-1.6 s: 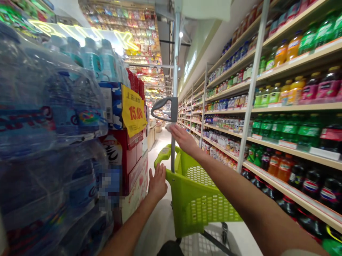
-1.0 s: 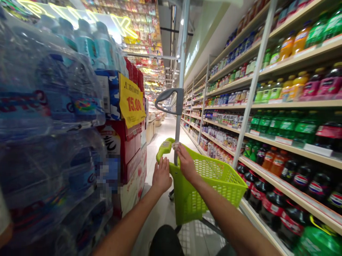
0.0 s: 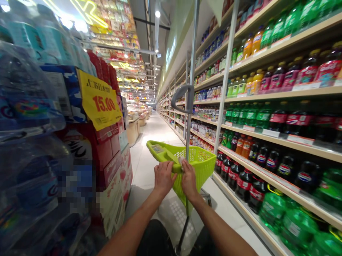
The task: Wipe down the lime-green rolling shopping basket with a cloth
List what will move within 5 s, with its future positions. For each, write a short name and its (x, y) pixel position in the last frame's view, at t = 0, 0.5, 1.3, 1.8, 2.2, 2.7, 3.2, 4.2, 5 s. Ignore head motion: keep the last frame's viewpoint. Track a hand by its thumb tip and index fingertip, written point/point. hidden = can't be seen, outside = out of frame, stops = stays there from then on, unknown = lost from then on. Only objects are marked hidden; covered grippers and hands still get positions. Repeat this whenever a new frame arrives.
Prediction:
lime-green rolling shopping basket: (188, 165) (184, 166) (188, 170) (189, 173) (187, 174) (188, 174) (187, 175) (186, 176) (183, 175)
small white cloth: (182, 161) (199, 163) (199, 158) (191, 157) (196, 156) (190, 162) (178, 160) (193, 162) (204, 163)
left hand: (174, 171)/(172, 161) (182, 172)/(182, 160) (181, 171)/(182, 158) (179, 172)/(180, 157) (186, 167)/(185, 156) (185, 165)/(189, 158) (175, 165)/(179, 159) (188, 165)/(194, 159) (205, 170)/(210, 165)
right hand: (184, 173)/(180, 160) (199, 178)/(200, 164) (203, 169)/(197, 156) (200, 169)/(193, 155) (202, 162)/(198, 152) (201, 161)/(201, 152) (203, 168)/(201, 159) (217, 165)/(214, 156) (218, 168)/(218, 157)

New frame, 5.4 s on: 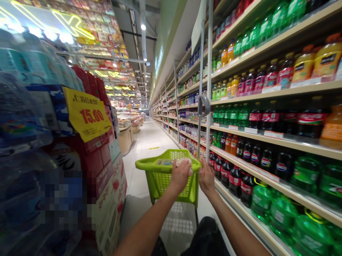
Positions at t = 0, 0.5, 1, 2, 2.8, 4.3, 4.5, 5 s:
small white cloth: (184, 164) (173, 163) (175, 162) (165, 162) (163, 160) (143, 161) (160, 160) (150, 161)
left hand: (185, 169)/(189, 164) (171, 168)/(175, 162) (172, 170)/(177, 163) (162, 165)/(166, 160) (165, 165)/(169, 160) (143, 166)/(146, 159) (155, 164)/(159, 158) (147, 169)/(150, 159)
right hand: (202, 167)/(201, 158) (188, 165)/(185, 158) (186, 166)/(184, 158) (189, 167)/(187, 159) (196, 160)/(193, 152) (190, 164)/(187, 157) stops

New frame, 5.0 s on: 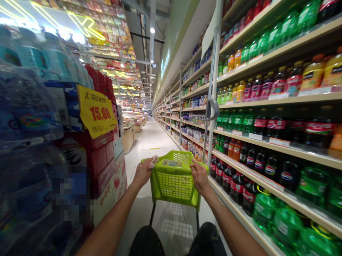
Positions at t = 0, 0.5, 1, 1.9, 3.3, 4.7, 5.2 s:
small white cloth: (153, 161) (155, 162) (181, 164) (195, 164) (189, 163) (175, 164) (184, 162)
left hand: (150, 169)/(154, 159) (154, 168)/(158, 159) (180, 176)/(181, 161) (168, 172)/(169, 164) (170, 173)/(169, 164) (170, 175)/(167, 170) (171, 174)/(167, 170)
right hand: (193, 168)/(190, 159) (194, 169)/(192, 159) (180, 173)/(179, 162) (197, 169)/(191, 163) (192, 171)/(186, 161) (182, 175)/(174, 167) (186, 172)/(180, 163)

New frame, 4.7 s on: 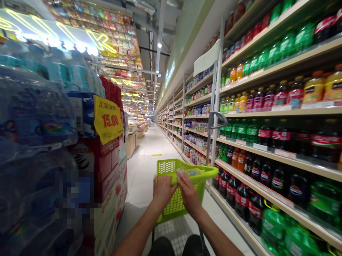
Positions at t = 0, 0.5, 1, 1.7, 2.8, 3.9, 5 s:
small white cloth: (180, 173) (189, 171) (197, 170) (197, 177) (202, 196) (199, 194) (221, 173)
left hand: (175, 183)/(171, 179) (176, 183)/(172, 178) (180, 188)/(177, 177) (185, 189)/(180, 179) (186, 199)/(186, 182) (201, 209)/(207, 203) (174, 201)/(174, 185)
right hand: (187, 185)/(179, 176) (191, 182)/(185, 172) (200, 181)/(194, 171) (205, 191)/(197, 180) (208, 206)/(203, 197) (201, 199)/(201, 191) (222, 182)/(216, 172)

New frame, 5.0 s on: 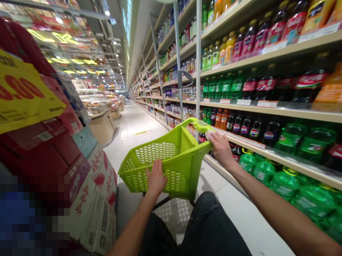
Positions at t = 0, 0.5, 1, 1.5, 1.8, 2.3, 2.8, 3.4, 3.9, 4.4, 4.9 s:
lime-green rolling shopping basket: (166, 165) (168, 162) (171, 159) (175, 157) (176, 156) (176, 156) (175, 154) (174, 155) (175, 156) (174, 157) (173, 158)
small white cloth: (210, 135) (201, 140) (191, 146) (166, 160) (167, 161) (149, 186) (162, 167) (169, 172) (183, 176) (189, 162) (200, 147)
left hand: (164, 175)/(161, 159) (164, 177)/(160, 162) (165, 178)/(162, 163) (152, 182)/(149, 169) (143, 186)/(140, 174) (134, 189)/(139, 173) (145, 182)/(149, 167) (157, 180)/(159, 164) (165, 176)/(168, 161) (174, 171)/(177, 156) (182, 167)/(183, 151)
right hand: (211, 144)/(204, 136) (205, 147)/(198, 141) (196, 153)/(188, 146) (171, 165)/(164, 159) (169, 164)/(162, 159) (154, 190)/(146, 186) (168, 177)/(160, 172) (173, 177)/(166, 174) (188, 177)/(180, 174) (196, 168)/(188, 162) (207, 156)/(201, 149)

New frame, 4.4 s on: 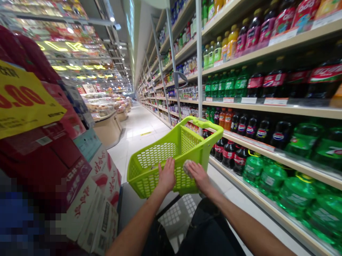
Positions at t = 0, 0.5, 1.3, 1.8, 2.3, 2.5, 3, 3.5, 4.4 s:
small white cloth: (187, 166) (199, 150) (211, 147) (200, 146) (162, 161) (155, 188) (139, 195) (148, 180) (185, 152)
left hand: (171, 176)/(174, 160) (179, 171)/(181, 155) (191, 167)/(192, 151) (183, 171)/(183, 155) (147, 185)/(148, 169) (137, 191)/(139, 174) (127, 197)/(129, 180) (136, 192)/(139, 174) (150, 186)/(152, 169)
right hand: (194, 173)/(186, 167) (206, 161)/(199, 153) (218, 153)/(212, 145) (206, 150)/(199, 143) (170, 172)/(161, 166) (159, 191)/(150, 189) (142, 200)/(135, 197) (154, 185)/(145, 180) (190, 153)/(183, 148)

